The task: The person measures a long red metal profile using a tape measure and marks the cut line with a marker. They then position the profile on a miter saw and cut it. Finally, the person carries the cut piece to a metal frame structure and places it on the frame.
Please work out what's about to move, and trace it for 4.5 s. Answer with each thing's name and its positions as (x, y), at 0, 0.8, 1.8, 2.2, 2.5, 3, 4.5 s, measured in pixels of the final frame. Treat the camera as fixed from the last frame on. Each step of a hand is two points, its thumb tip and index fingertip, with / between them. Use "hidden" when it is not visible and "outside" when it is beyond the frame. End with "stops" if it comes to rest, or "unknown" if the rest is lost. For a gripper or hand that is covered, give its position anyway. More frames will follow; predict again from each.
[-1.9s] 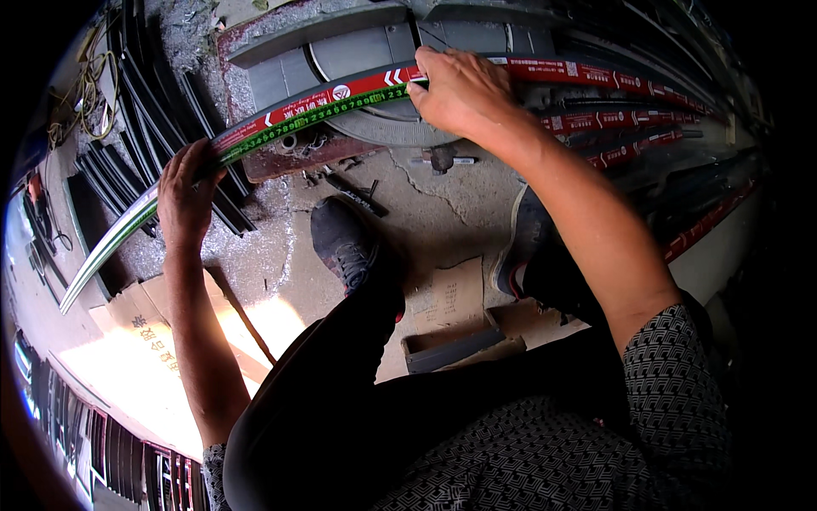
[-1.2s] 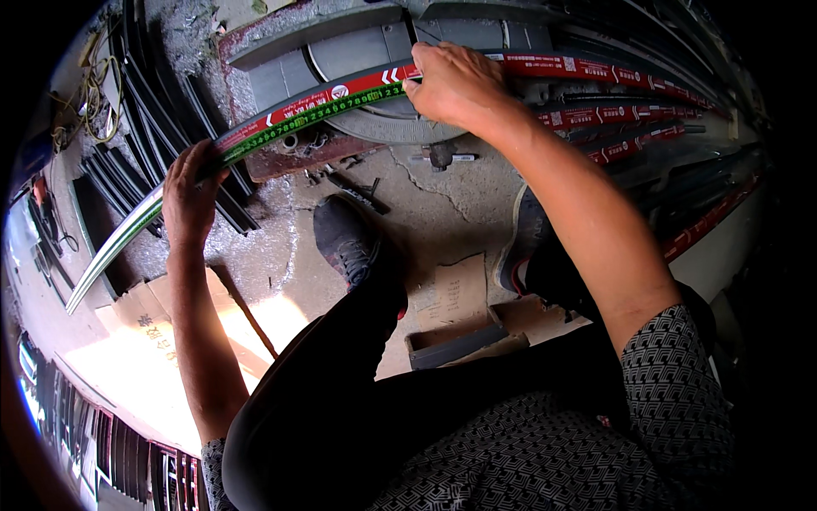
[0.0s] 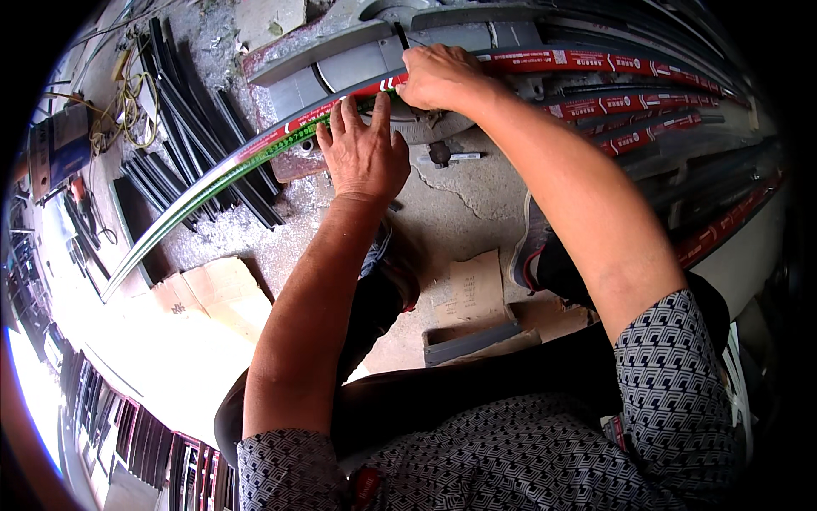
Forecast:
long red metal profile: (377, 86) (374, 87) (373, 85) (376, 87) (410, 75) stops
tape measure with green blade: (313, 129) (324, 123) stops
white marker pen: (462, 156) (462, 156) (462, 156) (462, 156) (462, 156) (459, 161) (452, 110)
left hand: (395, 135)/(382, 92) (409, 141)/(389, 91) (412, 139)/(393, 84) (415, 139)/(394, 85) (414, 139)/(394, 85) (414, 138)/(394, 84) (430, 132)/(394, 85)
right hand: (420, 84)/(420, 74) (400, 92)/(424, 69) (405, 84)/(415, 59) (422, 71)/(445, 49) (493, 134)/(498, 140) (462, 153)/(466, 162) (435, 120)/(439, 124)

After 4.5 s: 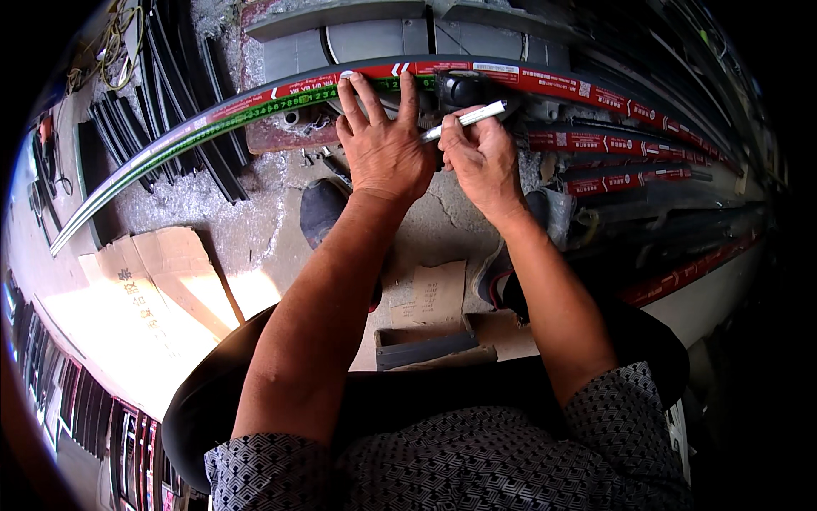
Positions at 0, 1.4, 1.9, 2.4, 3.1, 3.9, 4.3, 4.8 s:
long red metal profile: (428, 66) (423, 66) (384, 70) (383, 70) (382, 65) (383, 66) (383, 66) (385, 78)
white marker pen: (470, 118) (499, 53) (448, 53) (462, 73) (469, 61) (474, 50) (477, 50) (481, 43)
clear marker cap: (430, 134) (431, 132) (432, 135) (432, 134) (432, 128) (433, 122) (433, 122) (433, 116)
right hand: (444, 121)/(445, 125) (474, 49)/(471, 48) (432, 54)/(425, 40) (444, 111)/(441, 55) (453, 91)/(448, 55) (455, 86)/(450, 51) (454, 86)/(451, 50) (454, 79)/(452, 44)

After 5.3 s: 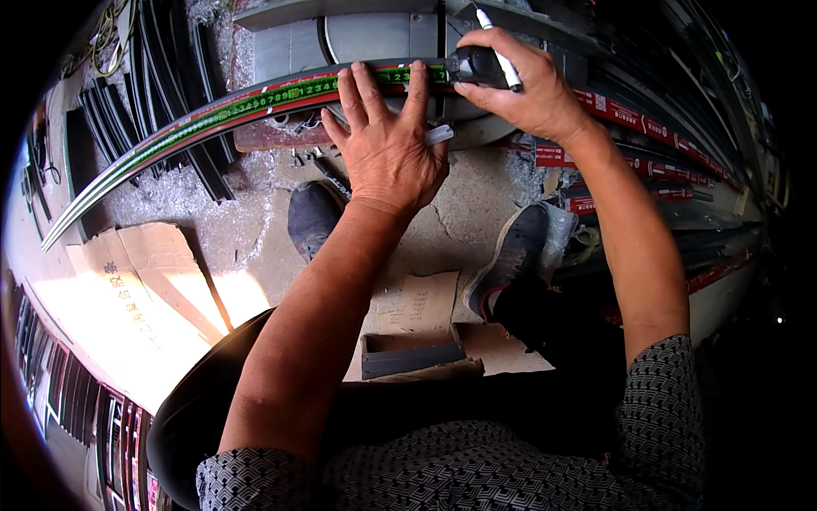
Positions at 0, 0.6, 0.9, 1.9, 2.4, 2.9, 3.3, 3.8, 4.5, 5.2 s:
long red metal profile: (393, 84) (397, 68) (395, 67) (388, 68) (389, 68) (389, 67) (388, 67) (389, 68) (392, 77) (395, 85)
white marker pen: (500, 54) (490, 36) (467, 16) (440, 31) (437, 33) (436, 34) (438, 34) (437, 34) (437, 34) (526, 38)
right hand: (467, 88)/(466, 48) (460, 41)/(452, 13) (435, 5)/(428, 20) (422, 31)/(431, 36) (421, 36)/(428, 39) (420, 37)/(428, 38) (420, 37)/(428, 40) (421, 36)/(428, 41) (421, 35)/(428, 39) (504, 34)/(499, 20)

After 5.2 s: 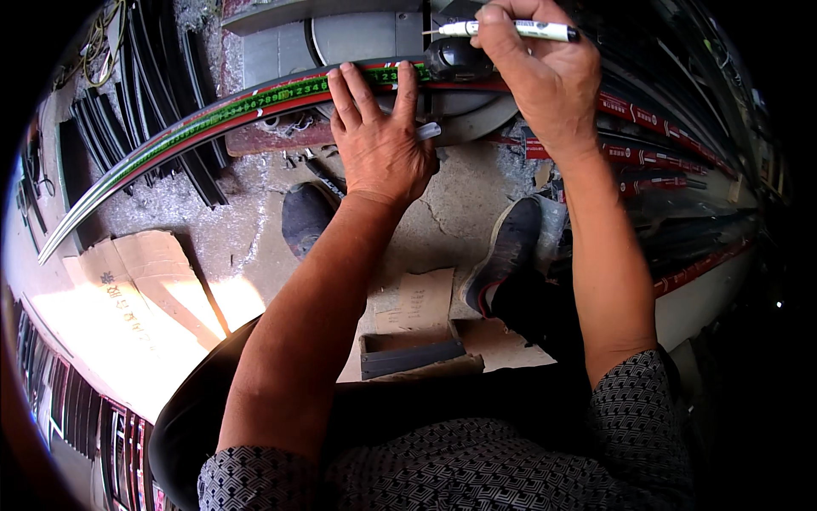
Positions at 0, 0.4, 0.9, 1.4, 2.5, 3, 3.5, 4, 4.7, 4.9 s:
long red metal profile: (383, 84) (427, 82) (427, 81) (432, 79) (410, 76) (392, 68) (394, 73) (392, 80) (393, 65) (399, 62)
tape measure with green blade: (309, 88) (308, 86) (306, 85) (304, 85) (288, 91) (298, 167) (306, 224) (317, 197) stops
white marker pen: (508, 29) (501, 112) (463, 118) (514, 171) (483, 163) stops
clear marker cap: (429, 130) (427, 127) (424, 128) (484, 166) hidden hidden hidden hidden hidden hidden
left hand: (422, 134)/(410, 64) (423, 128)/(410, 61) (419, 125)/(404, 65) (417, 121)/(407, 61) (393, 120)/(386, 55) (251, 95)/(227, 61) (216, 138)/(207, 99) (211, 132)/(202, 118) (199, 108)/(198, 88) (208, 101)/(204, 85)
right hand: (487, 27)/(482, 14) (488, 97)/(484, 106) (439, 107)/(442, 122) (508, 153)/(503, 167) (430, 68)/(467, 51) (423, 162)/(454, 136) (402, 224)/(422, 199) (537, 133)/(553, 121) (593, 116)/(593, 88) (598, 116)/(598, 87)

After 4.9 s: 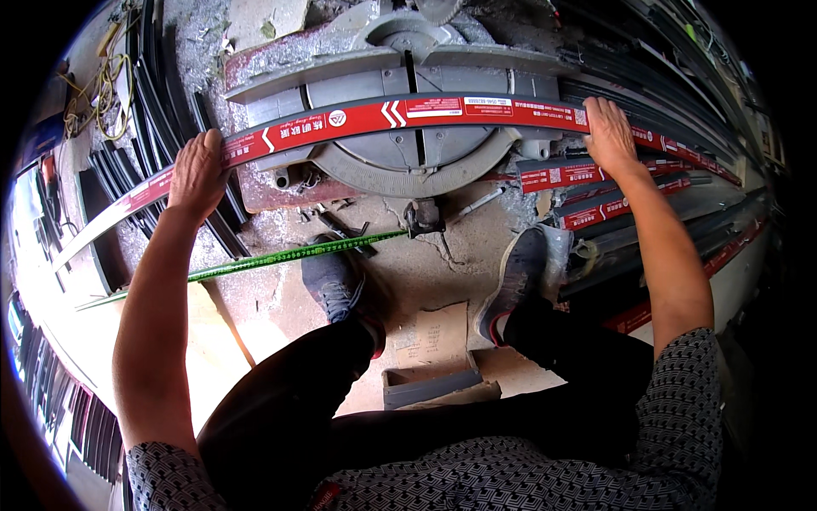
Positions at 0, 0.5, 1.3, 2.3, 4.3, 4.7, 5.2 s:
long red metal profile: (393, 114) (409, 96) (414, 85) (418, 85) (406, 84) stops
miter saw with teal handle: (408, 77) (408, 77) (408, 77) (408, 77) (508, 84) (505, 94) (505, 97)
left hand: (222, 160)/(217, 146) (229, 149)/(226, 132) (230, 134)/(230, 118) (234, 126)/(233, 113) (232, 123)/(239, 108) stops
right hand: (592, 136)/(589, 107) (601, 121)/(596, 91) (602, 115)/(599, 87) (604, 117)/(600, 87) (683, 87)/(699, 34) (669, 117)/(696, 66) (664, 125)/(697, 74)

